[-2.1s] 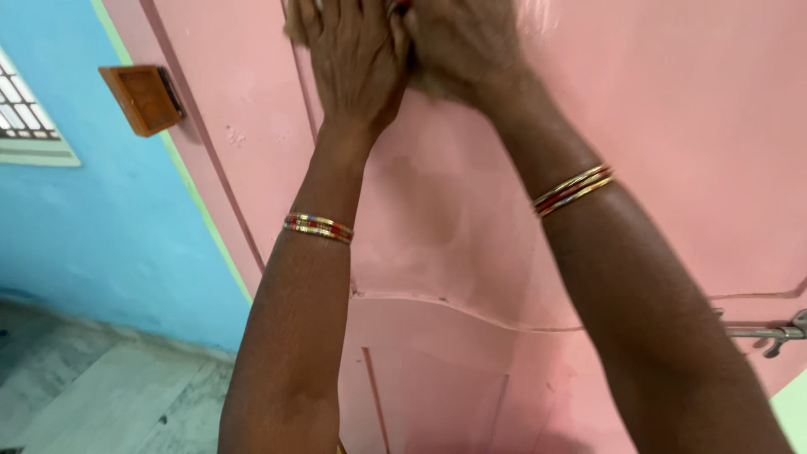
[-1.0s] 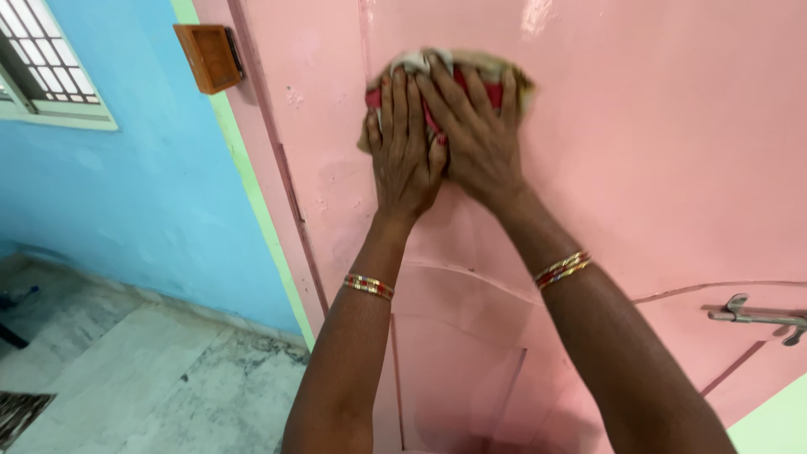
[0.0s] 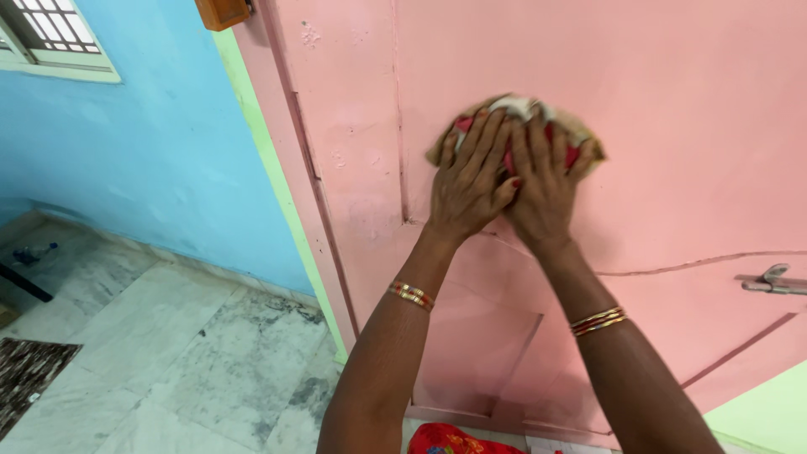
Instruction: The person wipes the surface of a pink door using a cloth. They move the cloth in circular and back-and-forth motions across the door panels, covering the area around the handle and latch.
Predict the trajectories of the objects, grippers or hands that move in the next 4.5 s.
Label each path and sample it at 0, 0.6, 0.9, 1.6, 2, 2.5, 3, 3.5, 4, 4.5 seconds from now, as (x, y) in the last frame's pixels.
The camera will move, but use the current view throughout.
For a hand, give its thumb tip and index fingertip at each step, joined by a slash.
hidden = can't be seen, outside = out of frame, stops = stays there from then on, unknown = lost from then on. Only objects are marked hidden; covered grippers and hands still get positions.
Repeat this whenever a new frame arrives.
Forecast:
beige, red and white cloth: (514, 145) (450, 115) (503, 102) (477, 197) (448, 199) (515, 240) (517, 248) (455, 226) (559, 270) (671, 245)
left hand: (518, 176)/(501, 123) (450, 151)/(411, 104) (486, 143)/(478, 90) (460, 217)/(460, 185) (427, 226)/(423, 190) (502, 259)/(507, 226) (499, 259)/(513, 231) (437, 242)/(440, 215) (540, 280)/(551, 257) (641, 258)/(664, 230)
right hand: (503, 167)/(517, 123) (432, 136)/(426, 94) (489, 131)/(495, 84) (468, 219)/(474, 183) (435, 225)/(437, 188) (521, 263)/(520, 231) (503, 268)/(526, 234) (455, 245)/(456, 213) (541, 288)/(568, 257) (654, 259)/(677, 235)

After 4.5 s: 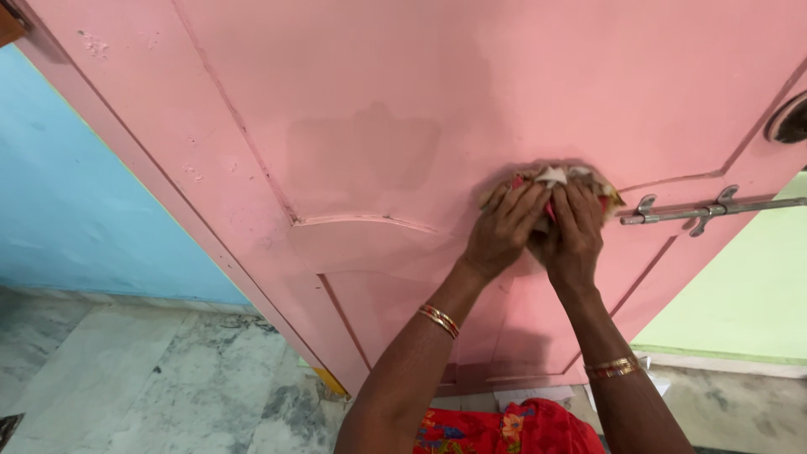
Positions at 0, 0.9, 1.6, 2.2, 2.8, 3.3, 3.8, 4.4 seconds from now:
beige, red and white cloth: (551, 199) (469, 221) (514, 204) (537, 179) (468, 216) (519, 159) (432, 164) (521, 152)
left hand: (529, 216)/(541, 188) (465, 249)/(456, 217) (501, 228)/(500, 194) (517, 209)/(524, 167) (465, 240)/(454, 208) (498, 189)/(502, 150) (425, 193)/(415, 155) (501, 185)/(499, 143)
right hand: (542, 214)/(554, 189) (469, 242)/(465, 216) (511, 222)/(512, 189) (526, 196)/(538, 161) (474, 237)/(464, 204) (511, 182)/(518, 140) (430, 187)/(426, 150) (505, 183)/(519, 133)

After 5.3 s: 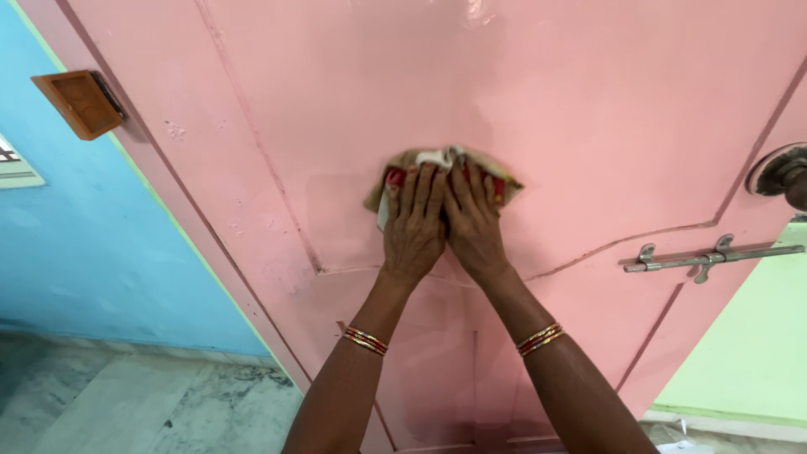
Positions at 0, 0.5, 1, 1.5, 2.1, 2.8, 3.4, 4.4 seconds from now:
beige, red and white cloth: (440, 184) (513, 234) (572, 176) (526, 223) (650, 194) (602, 205) (705, 187) (680, 162)
left hand: (440, 208)/(438, 169) (508, 256)/(513, 222) (562, 200)/(577, 161) (525, 244)/(522, 210) (635, 215)/(667, 173) (595, 225)/(603, 187) (699, 206)/(742, 167) (673, 194)/(705, 145)
right hand: (450, 205)/(445, 170) (509, 261)/(523, 223) (567, 197)/(586, 160) (534, 243)/(534, 212) (649, 216)/(673, 180) (604, 224)/(619, 188) (704, 217)/(746, 175) (688, 188)/(718, 149)

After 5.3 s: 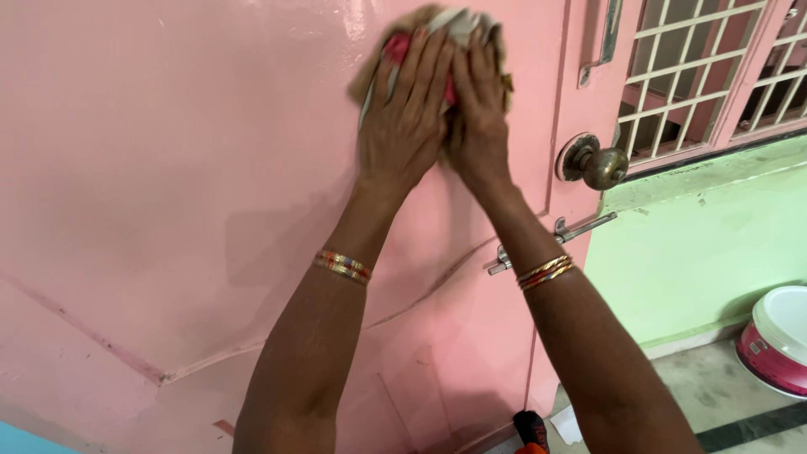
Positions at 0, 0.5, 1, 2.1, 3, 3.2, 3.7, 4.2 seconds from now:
beige, red and white cloth: (434, 71) (479, 117) (433, 47) (354, 83) (366, 201) (366, 159) (308, 193) (367, 243)
left hand: (444, 103)/(444, 44) (471, 149)/(479, 95) (432, 78)/(431, 14) (358, 116)/(338, 52) (370, 225)/(355, 185) (368, 190)/(354, 141) (313, 221)/(293, 183) (366, 266)/(357, 233)
right hand: (462, 103)/(460, 50) (491, 144)/(498, 91) (447, 72)/(447, 15) (366, 108)/(353, 51) (381, 218)/(368, 180) (381, 184)/(369, 137) (323, 217)/(306, 178) (379, 257)/(371, 224)

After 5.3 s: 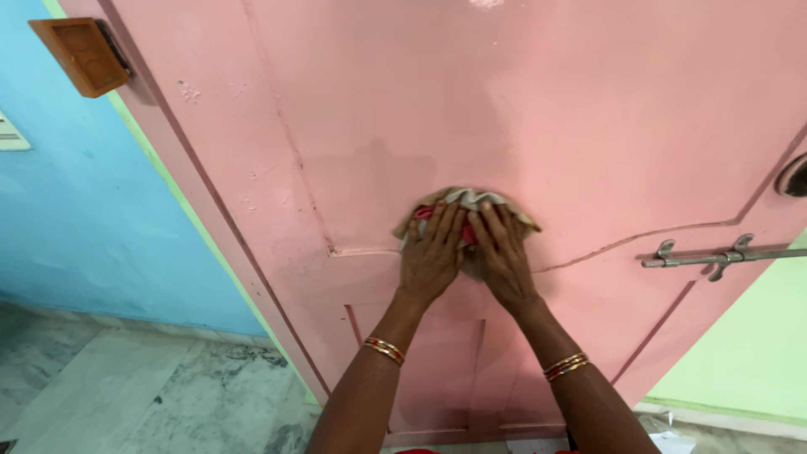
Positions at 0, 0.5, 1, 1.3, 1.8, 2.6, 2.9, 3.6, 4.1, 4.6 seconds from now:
beige, red and white cloth: (464, 224) (457, 147) (391, 213) (446, 175) (425, 93) (441, 127) (431, 66) (409, 124) (466, 4) (391, 70)
left hand: (461, 243)/(460, 207) (449, 176)/(443, 135) (395, 233)/(378, 200) (443, 204)/(432, 163) (422, 129)/(407, 81) (439, 156)/(427, 110) (429, 100)/(415, 45) (413, 157)/(391, 108) (456, 38)/outside (397, 102)/(377, 43)
right hand: (470, 246)/(473, 211) (452, 169)/(452, 127) (398, 230)/(385, 196) (443, 201)/(443, 160) (426, 114)/(419, 71) (438, 157)/(438, 106) (433, 90)/(426, 38) (410, 152)/(401, 103) (480, 24)/outside (403, 97)/(392, 40)

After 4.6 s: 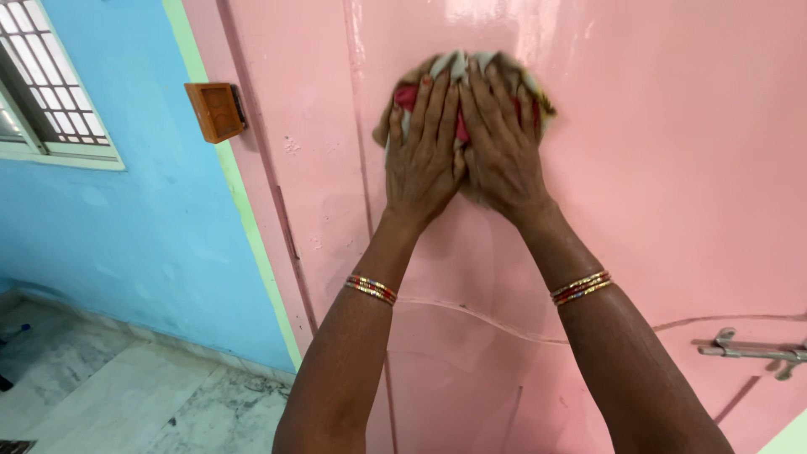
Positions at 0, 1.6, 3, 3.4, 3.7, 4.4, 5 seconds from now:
beige, red and white cloth: (462, 111) (414, 80) (421, 242) (447, 267) (495, 300) (428, 287) (459, 262)
left hand: (461, 142)/(452, 85) (414, 96)/(387, 54) (417, 263)/(399, 230) (446, 295)/(429, 261) (492, 326)/(480, 290) (426, 314)/(399, 285) (451, 288)/(432, 255)
right hand: (469, 137)/(468, 83) (419, 89)/(397, 61) (417, 263)/(407, 225) (448, 294)/(441, 258) (494, 324)/(490, 286) (424, 309)/(410, 282) (453, 281)/(448, 251)

